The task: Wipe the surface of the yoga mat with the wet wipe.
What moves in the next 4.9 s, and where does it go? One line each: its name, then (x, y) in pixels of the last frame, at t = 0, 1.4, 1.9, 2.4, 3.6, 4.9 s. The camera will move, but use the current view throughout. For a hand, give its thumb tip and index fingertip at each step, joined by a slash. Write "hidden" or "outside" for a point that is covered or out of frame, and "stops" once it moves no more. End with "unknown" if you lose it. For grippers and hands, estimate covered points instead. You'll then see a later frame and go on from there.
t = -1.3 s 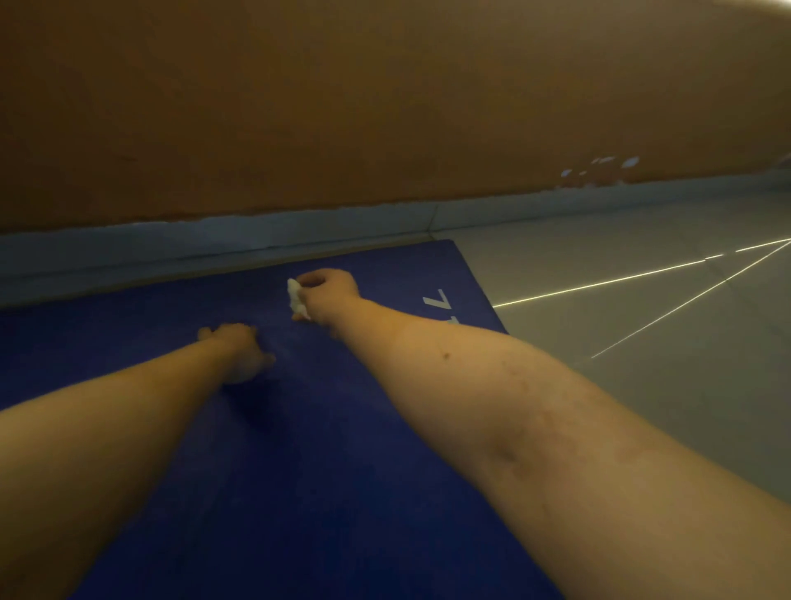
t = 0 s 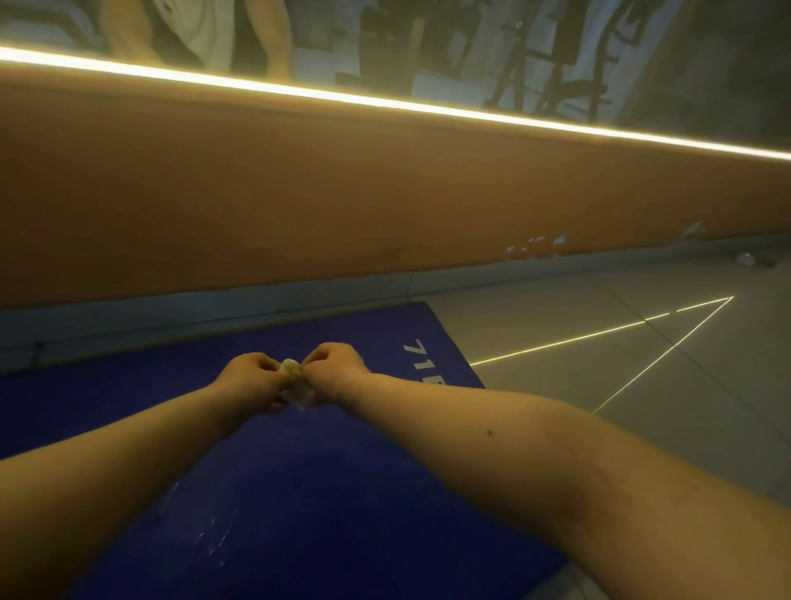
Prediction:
white wet wipe: (293, 374) (398, 419) (333, 473) (374, 470) (420, 474) (464, 521)
left hand: (296, 372)/(288, 378) (306, 494)/(323, 452) (298, 516)/(316, 464) (286, 540)/(309, 485) (330, 522)/(337, 490) (317, 541)/(328, 521)
right hand: (305, 375)/(303, 371) (404, 420)/(411, 417) (335, 472)/(347, 481) (387, 489)/(379, 470) (432, 491)/(429, 484) (473, 513)/(474, 514)

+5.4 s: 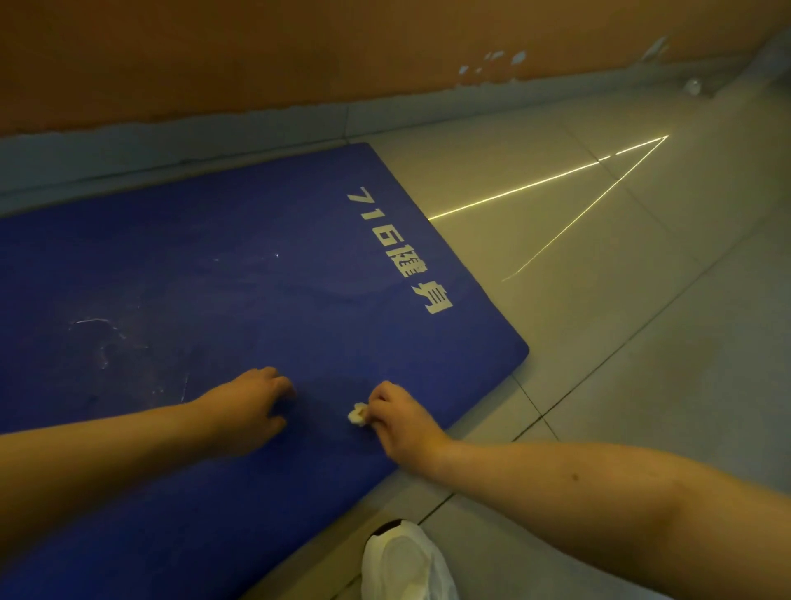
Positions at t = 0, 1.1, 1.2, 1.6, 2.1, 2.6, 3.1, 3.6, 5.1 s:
white wet wipe: (358, 414) (398, 368) (332, 411) (382, 324) (260, 391) (234, 362) (319, 278) (228, 338) (184, 338)
left hand: (287, 417)/(296, 387) (231, 428)/(243, 390) (228, 428)/(239, 388) (213, 424)/(224, 384) (187, 408)/(195, 365) (190, 405)/(196, 361) (182, 409)/(196, 355) (183, 384)/(190, 352) (144, 385)/(137, 338)
right hand: (372, 418)/(372, 420) (404, 374)/(398, 378) (346, 418)/(332, 421) (385, 330)/(384, 327) (273, 389)/(260, 391) (247, 370)/(240, 366) (331, 285)/(323, 274) (239, 380)/(227, 350) (199, 382)/(189, 335)

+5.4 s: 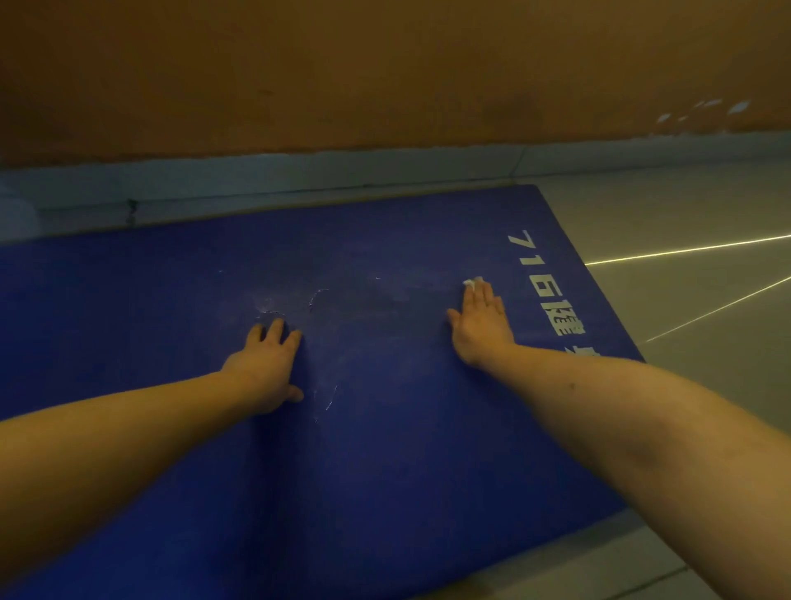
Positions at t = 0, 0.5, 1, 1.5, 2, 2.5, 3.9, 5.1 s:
white wet wipe: (471, 285) (353, 301) (348, 282) (450, 242) (403, 226) (351, 252) (404, 203) hidden
left hand: (302, 393)/(297, 324) (303, 395)/(297, 323) (309, 388)/(298, 323) (311, 358)/(273, 285) (312, 357)/(272, 283) stops
right hand: (451, 310)/(474, 282) (354, 341)/(356, 301) (336, 316)/(350, 284) (423, 262)/(452, 243) (394, 251)/(409, 224) (366, 243)/(364, 246) (400, 209)/(403, 206) (334, 206)/(336, 200)

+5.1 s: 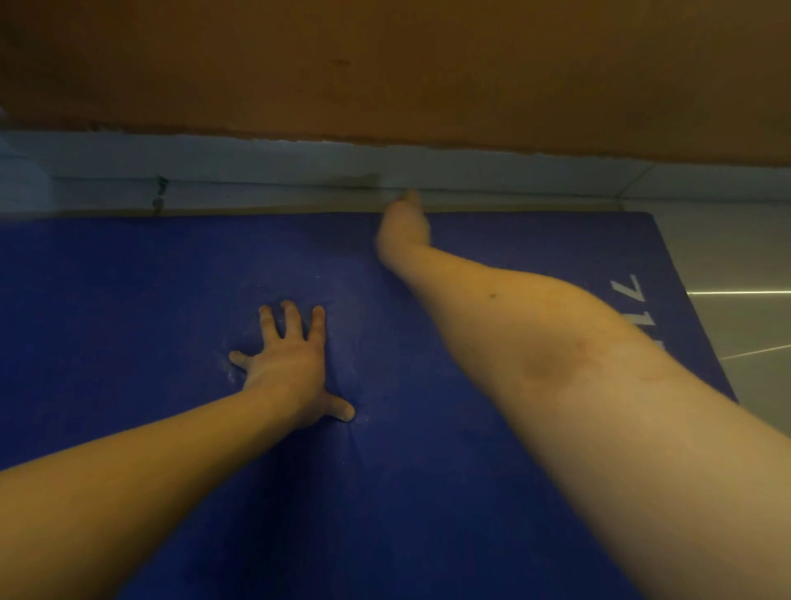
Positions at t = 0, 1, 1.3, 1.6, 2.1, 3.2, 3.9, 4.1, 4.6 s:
white wet wipe: hidden (336, 284) (513, 252) (418, 291) (501, 319) (338, 503) (395, 540) outside outside
left hand: (355, 413)/(317, 304) (356, 410)/(318, 302) (356, 412)/(319, 303) (356, 417)/(318, 303) (341, 434)/(319, 357) (332, 499)/(341, 446) (328, 561)/(333, 525) (340, 594)/(331, 568) outside/(320, 597)
right hand: (401, 216)/(404, 206) (334, 302)/(333, 296) (517, 269)/(520, 253) (424, 302)/(426, 287) (510, 336)/(505, 325) (354, 519)/(347, 527) (408, 559)/(401, 577) outside outside

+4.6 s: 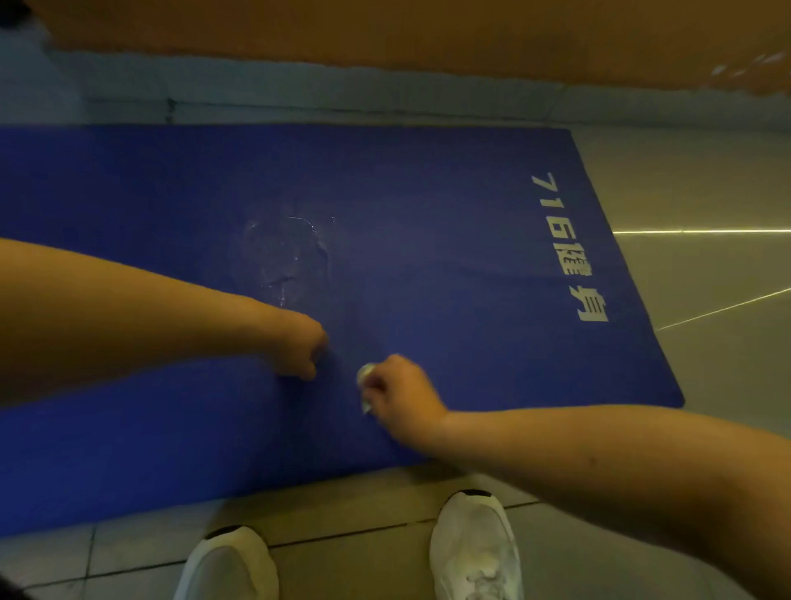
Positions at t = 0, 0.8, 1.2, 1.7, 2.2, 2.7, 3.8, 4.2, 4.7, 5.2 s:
white wet wipe: (366, 380) (378, 426) (397, 399) (317, 433) (372, 271) (297, 301) (304, 265) (328, 232) (241, 267) (241, 290)
left hand: (309, 370)/(304, 364) (328, 393)/(328, 379) (312, 387)/(316, 372) (299, 374)/(298, 367) (261, 359)/(259, 353) (281, 307)/(283, 297) (289, 246)/(291, 245) (310, 211)/(311, 213) (234, 266)/(236, 230) (169, 319)/(153, 335)
right hand: (377, 392)/(378, 409) (383, 436)/(386, 449) (411, 408)/(408, 405) (334, 443)/(324, 439) (380, 279)/(377, 282) (296, 294)/(297, 292) (306, 231)/(311, 246) (331, 230)/(368, 227) (246, 272)/(255, 272) (254, 282)/(255, 282)

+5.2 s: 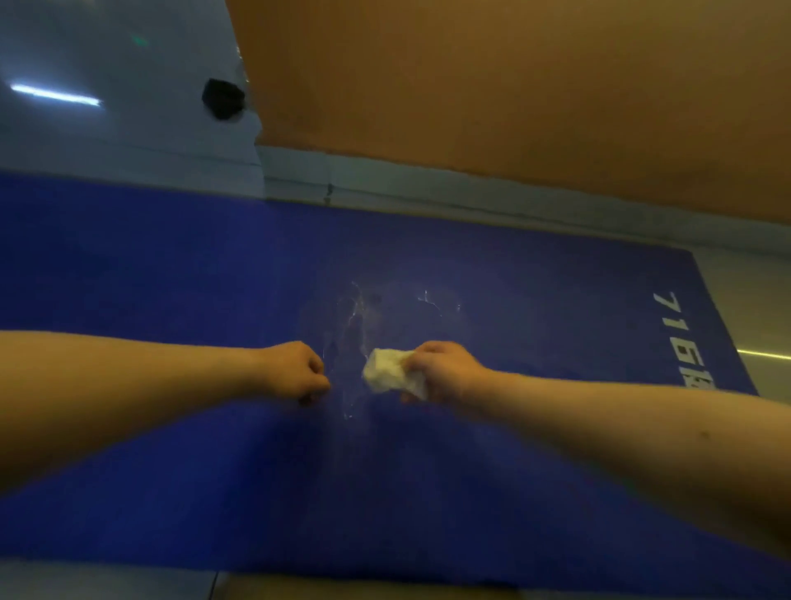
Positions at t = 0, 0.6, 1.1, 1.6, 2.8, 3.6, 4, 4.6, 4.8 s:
white wet wipe: (392, 372) (449, 367) (488, 315) (391, 372) (370, 466) (362, 521) (498, 524) (317, 534) (328, 509)
left hand: (324, 387)/(312, 401) (342, 419)/(352, 403) (333, 407)/(343, 387) (336, 407)/(344, 380) (334, 482)/(354, 448) (336, 484)/(356, 445) (343, 477)/(358, 444) (327, 467)/(329, 445) (331, 454)/(333, 433)
right hand: (404, 367)/(405, 367) (420, 408)/(436, 361) (449, 332)/(475, 313) (384, 427)/(389, 370) (363, 549)/(365, 475) outside/(368, 528) outside/(493, 545) outside/(306, 564) (344, 593)/(327, 521)

